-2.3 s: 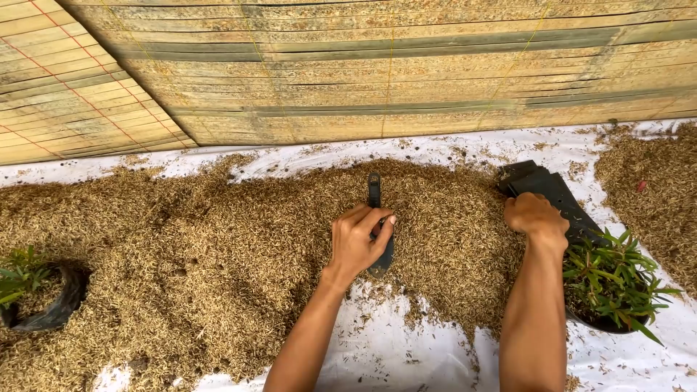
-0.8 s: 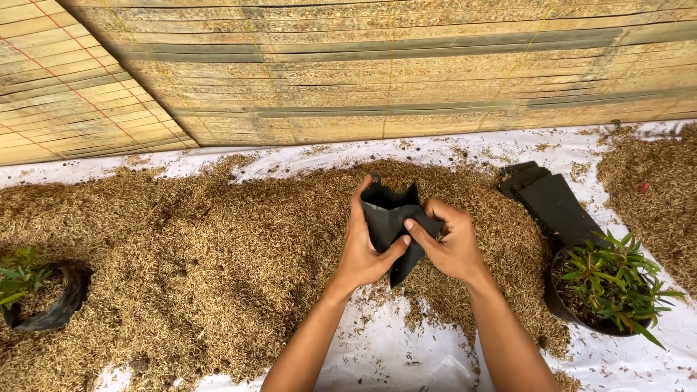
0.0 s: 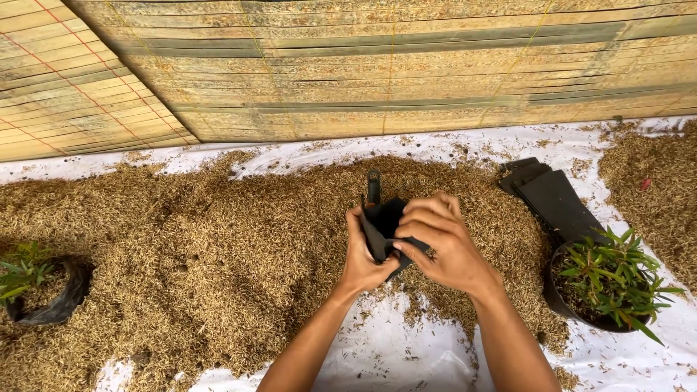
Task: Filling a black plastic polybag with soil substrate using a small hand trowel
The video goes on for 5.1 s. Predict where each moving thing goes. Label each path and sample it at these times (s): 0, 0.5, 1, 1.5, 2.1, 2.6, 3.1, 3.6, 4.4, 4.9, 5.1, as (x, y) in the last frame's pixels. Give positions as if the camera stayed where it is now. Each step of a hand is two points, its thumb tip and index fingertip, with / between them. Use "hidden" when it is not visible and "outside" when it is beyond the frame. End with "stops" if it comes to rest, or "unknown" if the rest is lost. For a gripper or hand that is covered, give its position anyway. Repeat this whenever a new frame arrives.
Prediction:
small black hand trowel: (374, 194) (378, 191) (428, 199) (473, 196) (449, 197) (429, 194) (401, 195) (396, 202) (447, 216) (432, 227) (428, 224)
black plastic polybag: (388, 236) (366, 230) (382, 237) (394, 244) (387, 243) (385, 244) (380, 241) (380, 250) (388, 255) (396, 264) (397, 264)
left hand: (403, 257)/(381, 209) (383, 248)/(353, 194) (390, 255)/(376, 207) (396, 257)/(381, 210) (401, 258)/(365, 208) (392, 260)/(372, 214) (387, 260)/(368, 213) (395, 265)/(365, 213) (390, 259)/(372, 225) (401, 266)/(385, 234) (402, 264)/(382, 231)
right hand: (397, 243)/(394, 241) (382, 188)/(383, 163) (435, 181)/(443, 169) (484, 195)/(492, 189) (467, 212)/(463, 208) (451, 203)/(445, 199) (420, 204)/(414, 199) (420, 207)/(414, 202) (472, 227)/(471, 204) (460, 239)/(455, 217) (455, 222)/(463, 203)

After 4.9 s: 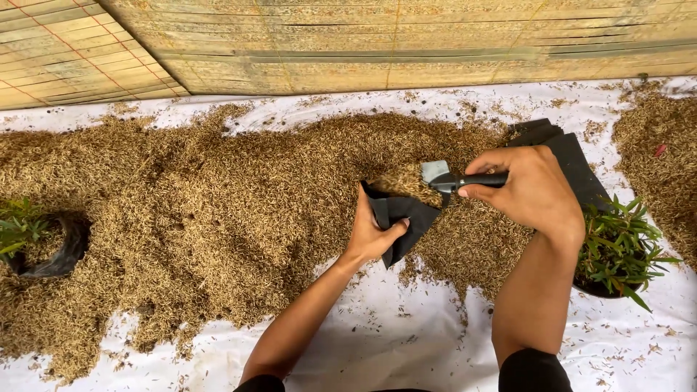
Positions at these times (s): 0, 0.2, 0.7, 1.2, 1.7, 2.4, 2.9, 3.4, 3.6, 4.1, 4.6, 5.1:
small black hand trowel: (450, 182) (446, 179) (431, 185) (403, 220) (410, 222) (409, 213) (398, 246) (400, 247) (400, 240) (394, 233) (391, 236) (389, 226)
black plastic polybag: (401, 221) (402, 221) (411, 222) (395, 241) (398, 246) (395, 240) (381, 246) (380, 245) (390, 249) (385, 236) (382, 247) (382, 242)
left hand: (406, 223)/(390, 190) (406, 221)/(388, 188) (414, 224)/(396, 190) (394, 203)/(400, 204) (392, 226)/(394, 215) (403, 240)/(402, 199) (393, 211)/(399, 197) (384, 211)/(387, 214) (381, 214)/(385, 218) (368, 219)/(374, 210) (369, 214)/(379, 213) (368, 211)/(376, 207)
right hand: (470, 196)/(466, 174) (467, 179)/(477, 159) (436, 185)/(443, 164) (391, 232)/(375, 219) (412, 233)/(403, 217) (410, 225)/(411, 216) (398, 250)/(384, 252) (397, 262)/(390, 260) (404, 250)/(393, 243) (395, 242)/(382, 234) (392, 246)/(379, 238) (393, 232)/(382, 226)

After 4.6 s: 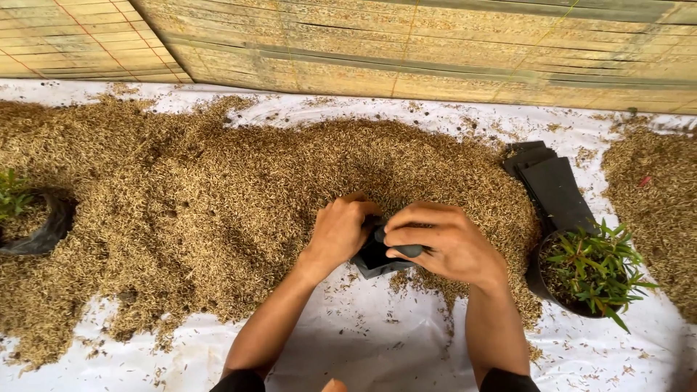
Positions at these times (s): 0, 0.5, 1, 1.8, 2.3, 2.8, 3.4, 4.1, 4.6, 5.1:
small black hand trowel: (392, 242) (390, 232) (491, 187) (422, 192) (419, 186) (458, 201) (475, 188) (411, 184) (396, 182) (412, 178)
black plastic polybag: (379, 253) (379, 247) (385, 239) (382, 241) (388, 240) stops
left hand: (368, 219)/(378, 218) (367, 215)/(375, 212) (369, 207)/(370, 201) (368, 208)/(367, 208) (367, 222)/(365, 203) (374, 203)/(377, 201) stops
right hand: (392, 252)/(381, 243) (393, 238)/(383, 232) (504, 174)/(523, 169) (440, 197)/(439, 196) (440, 193)/(437, 189) (478, 208)/(478, 198) (488, 197)/(499, 188) (432, 190)/(430, 185) (411, 187)/(409, 182) (429, 185)/(425, 182)

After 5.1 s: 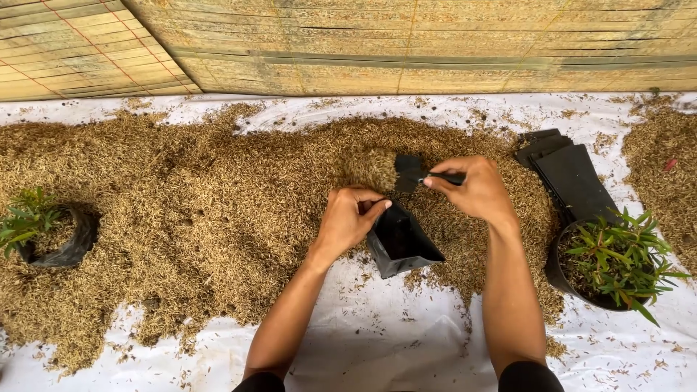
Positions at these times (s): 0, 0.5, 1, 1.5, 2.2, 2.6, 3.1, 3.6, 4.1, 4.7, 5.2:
small black hand trowel: (418, 175) (466, 212) (493, 202) (472, 161) (439, 164) (490, 187) (419, 180) (423, 177) (472, 197) (466, 229) (441, 230)
right hand: (435, 182)/(432, 178) (490, 219)/(486, 205) (516, 207)/(525, 198) (489, 195)/(482, 170) (465, 188)/(457, 170) (521, 206)/(517, 186) (437, 190)/(432, 185) (441, 189)/(431, 179) (486, 210)/(485, 195) (490, 244)/(480, 224) (457, 235)/(458, 229)

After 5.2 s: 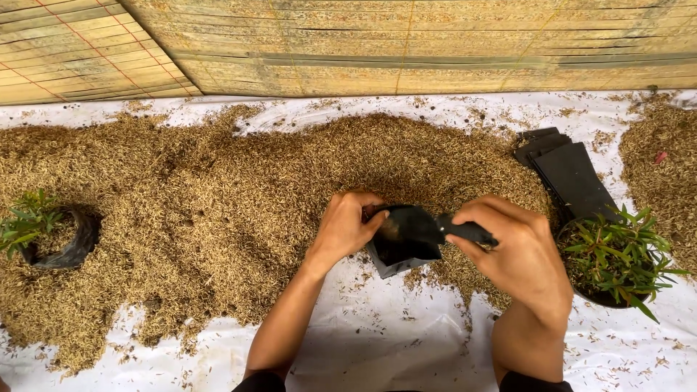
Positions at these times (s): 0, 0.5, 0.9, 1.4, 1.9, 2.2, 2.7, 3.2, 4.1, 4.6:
small black hand trowel: (437, 229) (408, 244) (413, 242) (402, 239) (413, 248) (410, 246) (409, 248) (402, 245) (404, 260) (416, 259)
left hand: (380, 215)/(384, 209) (376, 210)/(386, 214) (384, 219)/(393, 218) (383, 221)/(394, 218) (377, 222)/(383, 219) (374, 226)/(380, 223) (375, 225)/(380, 222) (375, 225)/(381, 218) (370, 236)/(373, 222) (353, 249)/(356, 240)
right hand: (453, 233)/(454, 227) (415, 249)/(396, 247) (427, 246)/(401, 245) (417, 241)/(391, 242) (426, 254)/(401, 250) (423, 251)/(399, 248) (424, 251)/(396, 248) (411, 247)/(388, 244) (418, 267)/(398, 258) (428, 257)/(396, 254)

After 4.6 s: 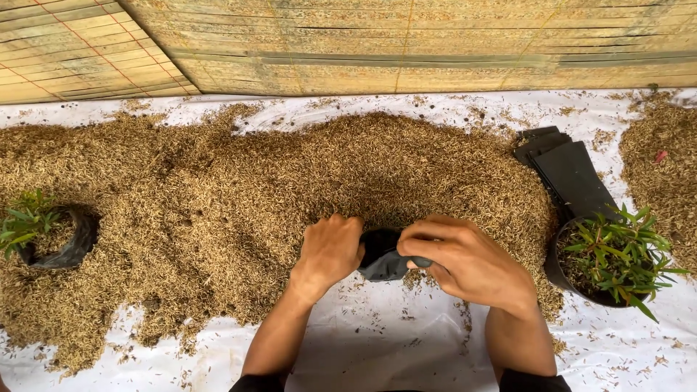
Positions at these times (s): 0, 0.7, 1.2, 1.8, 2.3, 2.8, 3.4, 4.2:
small black hand trowel: (414, 259) (398, 254) (411, 249) (399, 250) (394, 254) (407, 245) (407, 249) (404, 262)
left hand: (351, 249)/(354, 240) (366, 221)/(369, 222) (372, 219)/(376, 216) (369, 218)/(374, 215) (362, 219)/(368, 216) (370, 218)/(374, 217) (369, 233)/(370, 219) (361, 251)/(362, 223)
right hand: (425, 257)/(393, 254) (412, 252)/(377, 250) (429, 252)/(397, 252) (418, 247)/(386, 248) (411, 251)/(382, 254) (426, 247)/(396, 245) (423, 252)/(395, 246) (421, 268)/(391, 262)

